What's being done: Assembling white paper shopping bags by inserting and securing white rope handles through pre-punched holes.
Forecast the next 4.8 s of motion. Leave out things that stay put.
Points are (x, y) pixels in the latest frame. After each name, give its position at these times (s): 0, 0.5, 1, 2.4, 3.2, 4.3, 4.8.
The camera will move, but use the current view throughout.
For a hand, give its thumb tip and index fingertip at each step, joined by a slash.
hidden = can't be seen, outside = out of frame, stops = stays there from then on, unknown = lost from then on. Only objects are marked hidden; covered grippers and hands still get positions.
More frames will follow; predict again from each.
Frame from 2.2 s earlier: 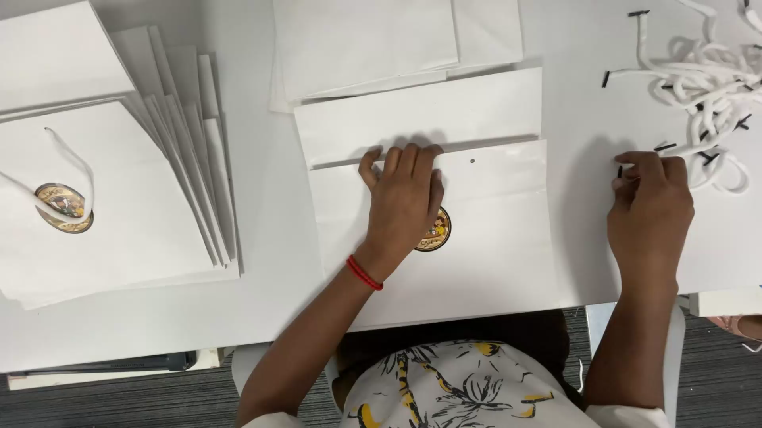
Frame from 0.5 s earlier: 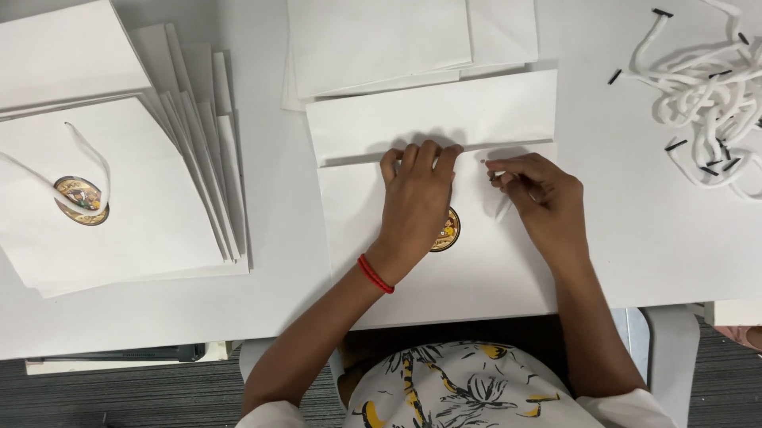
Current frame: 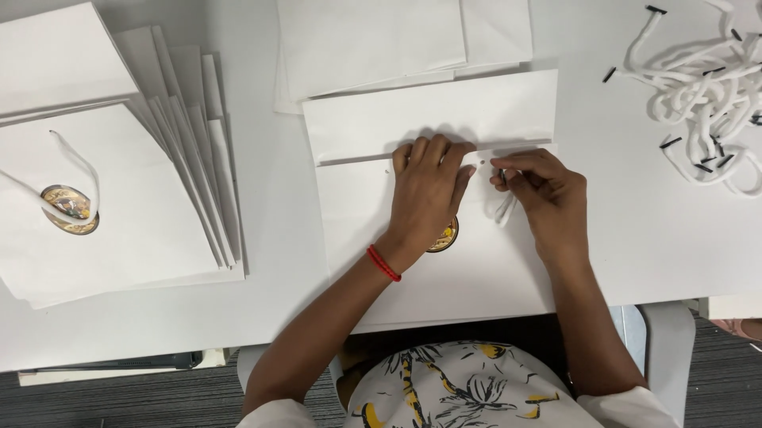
white rope handle with black tips: (505, 209) (507, 218) (525, 200) (500, 219) (485, 217) (503, 216) (496, 220)
left hand: (471, 168)/(469, 149) (474, 168)/(469, 153) (476, 168)/(471, 154) (488, 175)/(476, 170) (478, 175)/(484, 174) (473, 175)/(486, 166) (472, 171)/(482, 166)
right hand: (508, 174)/(496, 163) (498, 176)/(498, 165) (496, 177)/(497, 171) (511, 181)/(505, 161) (506, 185)/(490, 158) (484, 189)/(495, 190) (471, 216)/(473, 211)

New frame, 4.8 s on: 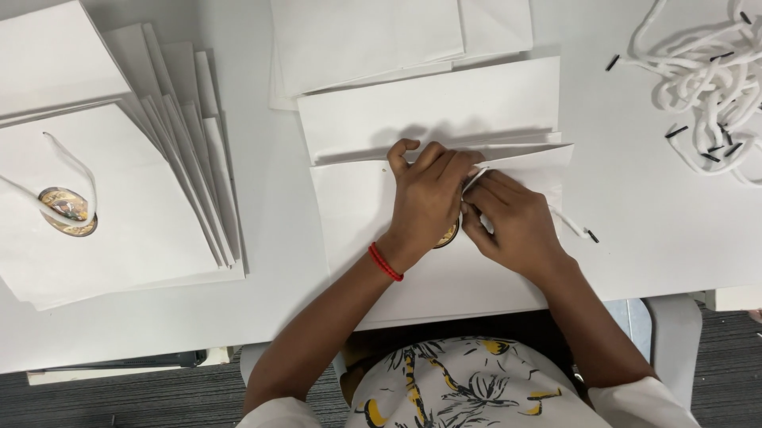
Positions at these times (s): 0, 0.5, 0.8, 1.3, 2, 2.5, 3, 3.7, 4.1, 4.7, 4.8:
white paper bag with round logo: (438, 196) (436, 197) (436, 198) (439, 197) (441, 204) (458, 199) (465, 198) (462, 197) stops
white rope handle with black tips: (494, 214) (522, 227) (632, 216) (653, 197) (489, 164) (517, 158) (515, 225) (511, 227) (503, 226) (505, 218) (505, 218)
left hand: (469, 166)/(478, 160) (472, 158)/(470, 151) (470, 155)/(469, 150) (472, 154)/(464, 146) (470, 162)/(458, 163) (412, 172)/(397, 173) (400, 167)/(402, 165) (395, 168)/(404, 163) (393, 170)/(403, 163) (391, 169)/(401, 156) (389, 170)/(399, 157)
right hand: (469, 211)/(471, 206) (522, 254)/(515, 251) (737, 282)/(714, 286) outside (485, 182)/(484, 177) (500, 164)/(497, 161) (425, 186)/(422, 179) (426, 182)/(420, 175) (417, 185)/(412, 181) (408, 173)/(407, 160) (408, 173)/(409, 163)

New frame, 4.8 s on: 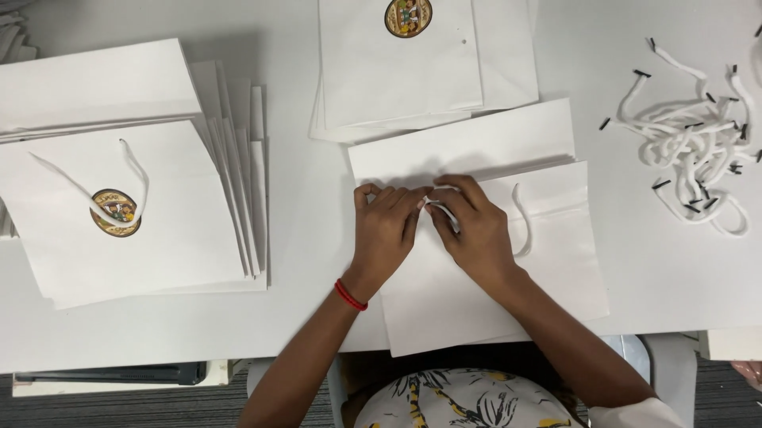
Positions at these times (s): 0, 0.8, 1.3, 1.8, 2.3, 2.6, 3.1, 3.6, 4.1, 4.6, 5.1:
white paper bag with round logo: (479, 228) (478, 227) (478, 228) (478, 228) (478, 228) (477, 228) (480, 230) (477, 233) (473, 237) (471, 240) (468, 243)
white rope handle with black tips: (519, 253) (520, 255) (522, 251) (524, 251) (526, 252) (467, 241) (468, 246) (467, 238) (477, 251) (454, 309) (466, 342)
left hand: (414, 204)/(425, 193) (419, 201)/(426, 199) (433, 209)/(430, 197) (441, 220)/(435, 194) (431, 209)/(425, 212) (437, 215)/(429, 224) (428, 220)/(426, 236) (426, 220)/(424, 231) (427, 216)/(423, 220) (424, 210)/(416, 213) (417, 208)/(413, 210)
right hand: (432, 207)/(434, 199) (434, 207)/(441, 196) (444, 212)/(442, 195) (450, 214)/(443, 199) (448, 213)/(443, 204) (456, 207)/(448, 201) (444, 221)/(443, 213) (444, 205)/(448, 204) (438, 251)/(448, 239) (414, 336)/(426, 337) (447, 389)/(438, 353)

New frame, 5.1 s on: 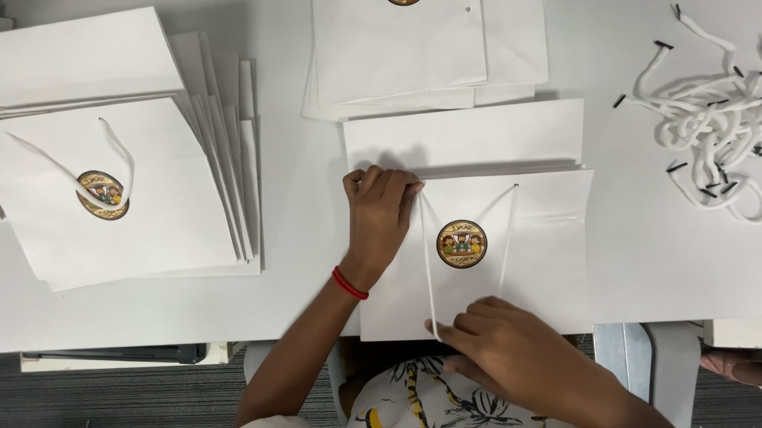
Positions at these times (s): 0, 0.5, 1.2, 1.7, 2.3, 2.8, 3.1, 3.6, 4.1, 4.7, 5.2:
white paper bag with round logo: (470, 220) (476, 219) (597, 132) (497, 184) (472, 193) (475, 207) (476, 202) (478, 200) (469, 202) stops
white rope handle with black tips: (467, 321) (490, 261) (614, 150) (501, 159) hidden hidden hidden hidden hidden hidden hidden
white rope handle with black tips: hidden hidden hidden hidden (686, 109) (703, 123) (660, 123) (720, 239) (504, 251) stops
left hand: (417, 184)/(413, 185) (416, 188)/(423, 188) (511, 291)/(523, 278) (432, 215)/(443, 201) (395, 165)/(427, 124) (440, 167)/(446, 129) (447, 184)/(505, 151) (489, 187)/(496, 166) (474, 191)/(491, 169) (482, 195)/(491, 179) (475, 196)/(491, 176)
right hand: (447, 368)/(437, 332) (543, 202)/(559, 157) (643, 182)/(662, 149) (480, 246)/(477, 231) (720, 134)/(712, 128) (631, 111)/(629, 112) (691, 75)/(686, 74) (707, 249)/(693, 248) (556, 186)/(545, 184) (571, 199)/(554, 200) (545, 181)/(537, 182)

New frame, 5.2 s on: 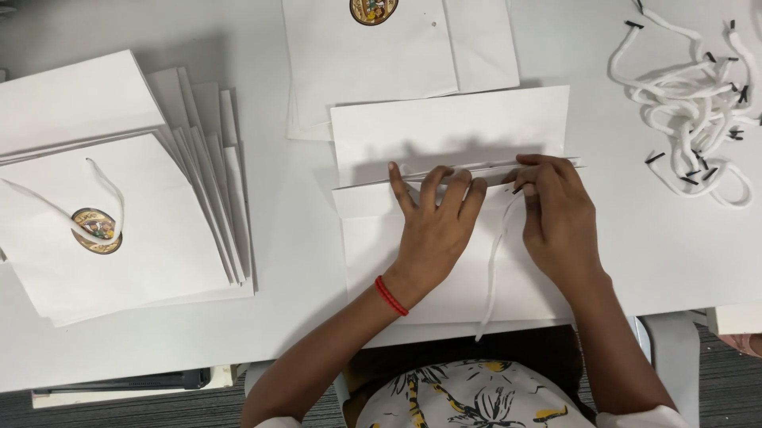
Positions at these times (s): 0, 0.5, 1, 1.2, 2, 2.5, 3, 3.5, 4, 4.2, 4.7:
white paper bag with round logo: (455, 209) (450, 214) (446, 215) (446, 215) (450, 220) (449, 223) (446, 221) (444, 223) (442, 222) (443, 221) (442, 214)
white rope handle with black tips: (493, 262) (499, 263) (497, 263) (495, 261) (498, 258) (491, 259) (491, 257) (485, 256) (463, 265) (466, 255) (633, 216)
left hand: (461, 203)/(474, 183) (488, 179)/(484, 177) (485, 183)/(480, 180) (483, 185)/(481, 182) (495, 199)/(485, 190) (495, 200)/(483, 210) (494, 193)/(476, 207) (489, 195)/(476, 200) (477, 204)/(478, 189) (479, 190)/(475, 186) (479, 176)/(466, 174)
right hand: (527, 184)/(518, 187) (535, 178)/(530, 177) (503, 185)/(506, 180) (496, 192)/(502, 185) (509, 190)/(512, 177) (503, 190)/(495, 183) (493, 187)/(494, 180) (548, 177)/(547, 172) (474, 226)/(477, 216) (459, 254)/(451, 249) (728, 287)/(744, 259)

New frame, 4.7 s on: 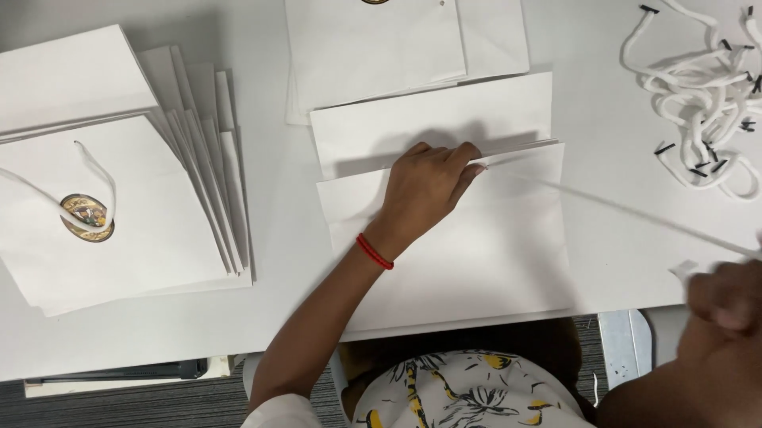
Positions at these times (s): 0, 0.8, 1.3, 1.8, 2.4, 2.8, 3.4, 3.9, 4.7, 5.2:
white rope handle with black tips: (631, 212) (558, 223) (489, 168) (496, 168) (456, 196) (454, 194) (445, 200) (444, 203) (458, 216) (457, 216)
left hand: (481, 168)/(468, 166) (478, 167)/(474, 160) (463, 176)/(459, 163) (406, 184)/(401, 173) (376, 182)/(398, 163) (383, 182)/(392, 162) (395, 189)/(389, 156) (394, 190)/(389, 156) (386, 186)/(389, 162) (385, 187)/(384, 165)
right hand: (723, 282)/(739, 256) (572, 230)/(571, 222) (482, 189)/(480, 181) (486, 180)/(485, 176) (426, 198)/(407, 189) (420, 189)/(399, 177) (407, 191)/(405, 183) (406, 195)/(404, 187) (407, 197)/(411, 199) (408, 199)/(411, 203)

